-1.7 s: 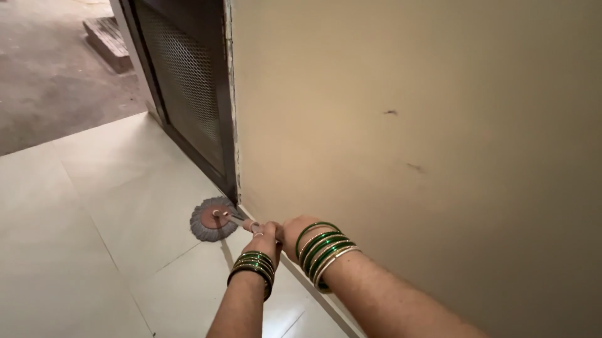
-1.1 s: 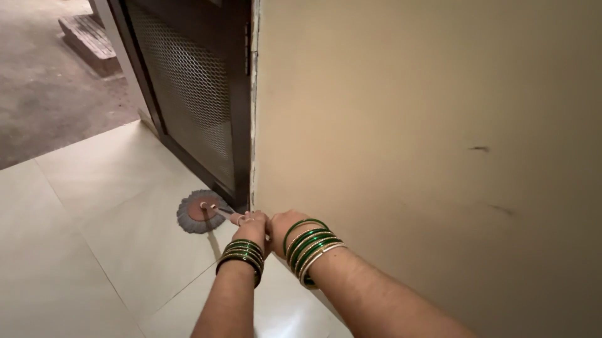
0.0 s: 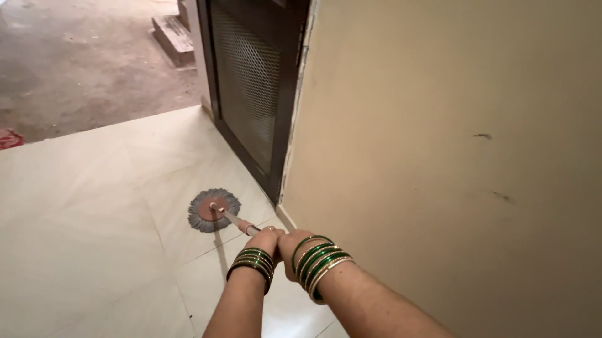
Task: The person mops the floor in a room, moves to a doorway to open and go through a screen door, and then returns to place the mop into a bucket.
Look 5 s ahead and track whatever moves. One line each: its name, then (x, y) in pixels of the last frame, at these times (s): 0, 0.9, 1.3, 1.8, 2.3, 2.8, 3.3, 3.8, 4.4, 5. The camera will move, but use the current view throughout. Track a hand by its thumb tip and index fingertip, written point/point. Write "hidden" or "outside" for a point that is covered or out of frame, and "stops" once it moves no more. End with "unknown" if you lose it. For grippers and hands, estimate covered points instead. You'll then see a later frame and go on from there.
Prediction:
spin mop with round gray head and pink-trimmed metal handle: (234, 219) (206, 222) (157, 226) (102, 234) (48, 253) outside outside outside outside outside
left hand: (276, 225)/(284, 232) (249, 237)/(252, 250) (205, 239)/(211, 251) (161, 242)/(168, 256) (116, 254)/(126, 272) (66, 278)/(80, 297) (38, 304)/(56, 320) outside/(32, 335) (71, 319)/(61, 309) (115, 281)/(91, 282)
right hand: (297, 261)/(290, 249) (268, 279)/(261, 267) (220, 281)/(215, 269) (171, 279)/(167, 266) (126, 291)/(121, 277) (74, 316)/(68, 299) outside/(36, 321) outside/(31, 324) (53, 329)/(40, 321) (99, 295)/(92, 297)

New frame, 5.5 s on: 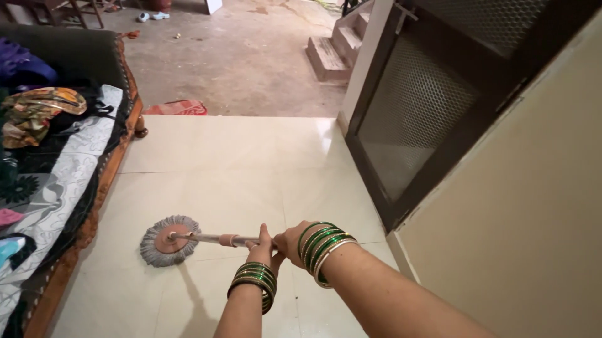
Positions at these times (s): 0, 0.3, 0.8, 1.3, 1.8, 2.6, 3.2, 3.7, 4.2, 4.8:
spin mop with round gray head and pink-trimmed metal handle: (213, 238) (233, 235) (261, 237) (286, 236) (307, 232) (336, 235) (369, 240) (385, 241) (396, 248) (426, 262)
left hand: (265, 227)/(248, 244) (288, 227)/(263, 243) (311, 229)/(287, 245) (331, 230)/(314, 246) (352, 230)/(332, 246) (388, 267)/(379, 235) (412, 260)/(393, 254) (440, 285)/(431, 258) (442, 276)/(421, 272) (477, 321)/(475, 288)
right hand: (293, 251)/(285, 249) (313, 255)/(301, 251) (339, 260)/(329, 255) (365, 265)/(354, 260) (386, 266)/(373, 261) (421, 279)/(410, 275) (450, 289)/(438, 282) (475, 302)/(461, 289) (487, 304)/(476, 299) (526, 330)/(511, 326)

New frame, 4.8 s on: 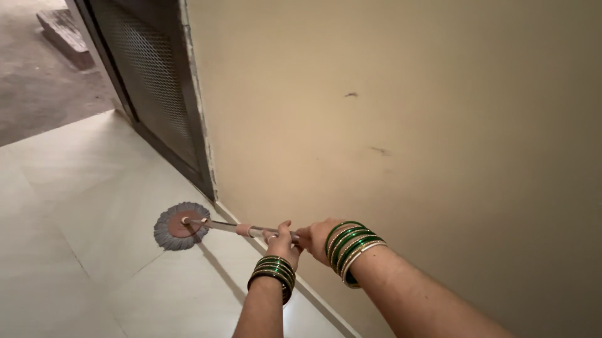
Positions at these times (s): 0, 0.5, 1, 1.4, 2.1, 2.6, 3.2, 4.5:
spin mop with round gray head and pink-trimmed metal handle: (228, 227) (258, 232) (262, 236) (268, 241) (250, 241) (226, 245) (166, 265) outside
left hand: (294, 246)/(286, 221) (320, 254)/(312, 227) (311, 239)/(303, 239) (321, 247)/(323, 245) (303, 235)/(308, 241) (285, 245)/(290, 251) (234, 255)/(243, 261) (152, 315)/(148, 302)
right hand: (300, 239)/(299, 240) (329, 249)/(327, 250) (331, 253)/(329, 252) (333, 259)/(327, 256) (322, 258)/(322, 254) (313, 265)/(310, 266) (264, 273)/(263, 273) (168, 314)/(173, 313)

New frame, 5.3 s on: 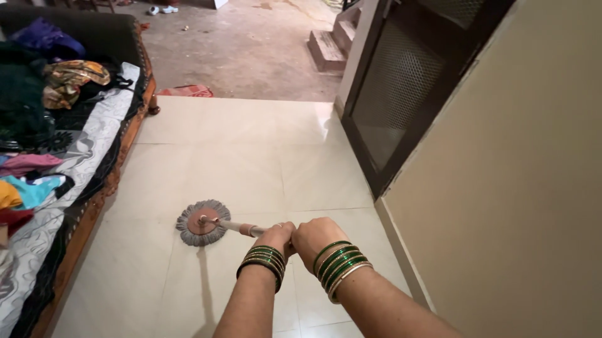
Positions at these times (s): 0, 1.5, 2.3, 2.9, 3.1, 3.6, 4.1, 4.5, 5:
spin mop with round gray head and pink-trimmed metal handle: (234, 226) (124, 247) (96, 290) (89, 334) outside outside outside (136, 327) (183, 281)
left hand: (288, 237)/(291, 235) (193, 254)/(196, 249) (185, 282)/(183, 276) (195, 323)/(189, 313) (204, 325)/(193, 314) (221, 334)/(201, 328) (234, 320)/(215, 322) (200, 294)/(225, 277) (227, 267)/(245, 273)
right hand: (313, 250)/(315, 251) (215, 262)/(212, 257) (202, 287)/(203, 284) (214, 326)/(212, 320) (222, 329)/(218, 321) (238, 328)/(218, 329) outside/(203, 335) (240, 315)/(223, 303) (277, 294)/(260, 279)

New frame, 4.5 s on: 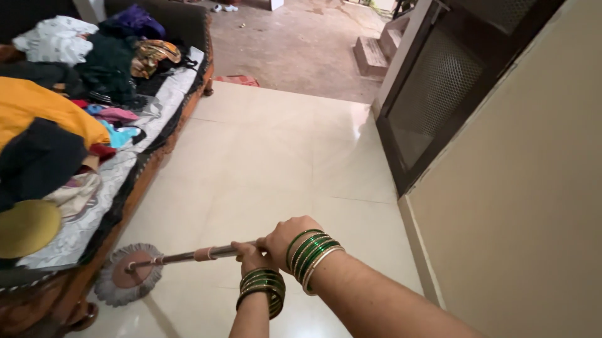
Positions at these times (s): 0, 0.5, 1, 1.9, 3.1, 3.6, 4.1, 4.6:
spin mop with round gray head and pink-trimmed metal handle: (186, 256) (225, 228) (274, 208) (352, 201) (348, 218) (313, 226) (273, 240) (228, 265)
left hand: (235, 246)/(256, 238) (259, 228)/(272, 239) (304, 214)/(321, 232) (375, 212)/(383, 232) (387, 252)/(387, 241) (357, 255)/(354, 243) (331, 260)/(323, 246) (293, 271)/(283, 260)
right hand: (276, 253)/(261, 244) (308, 244)/(293, 233) (350, 232)/(341, 227) (412, 232)/(419, 238) (433, 265)/(414, 253) (391, 264)/(375, 254) (365, 269)/(344, 263) (325, 281)/(303, 277)

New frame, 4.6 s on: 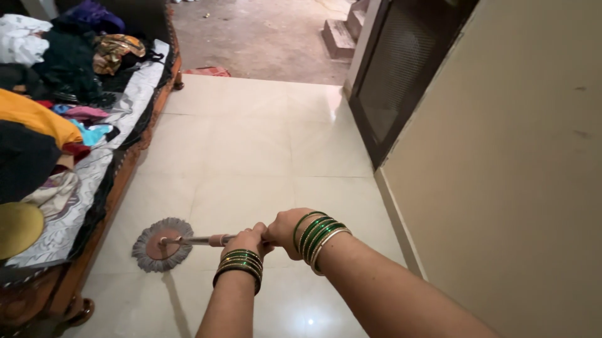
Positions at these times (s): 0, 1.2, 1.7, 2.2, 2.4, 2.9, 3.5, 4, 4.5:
spin mop with round gray head and pink-trimmed metal handle: (204, 241) (163, 284) (211, 266) (273, 249) (294, 243) (345, 239) (351, 234) (337, 217) (317, 191)
left hand: (270, 245)/(261, 236) (247, 271)/(232, 266) (289, 250)/(277, 240) (330, 226)/(342, 236) (348, 223)/(359, 234) (402, 229)/(405, 242) (413, 238)/(405, 237) (390, 230)/(384, 224) (360, 217)/(360, 207)
right hand: (296, 245)/(276, 245) (255, 276)/(239, 278) (288, 253)/(291, 253) (350, 244)/(352, 244) (373, 243)/(374, 236) (434, 253)/(429, 244) (427, 243)/(434, 249) (407, 235)/(403, 234) (383, 204)/(389, 212)

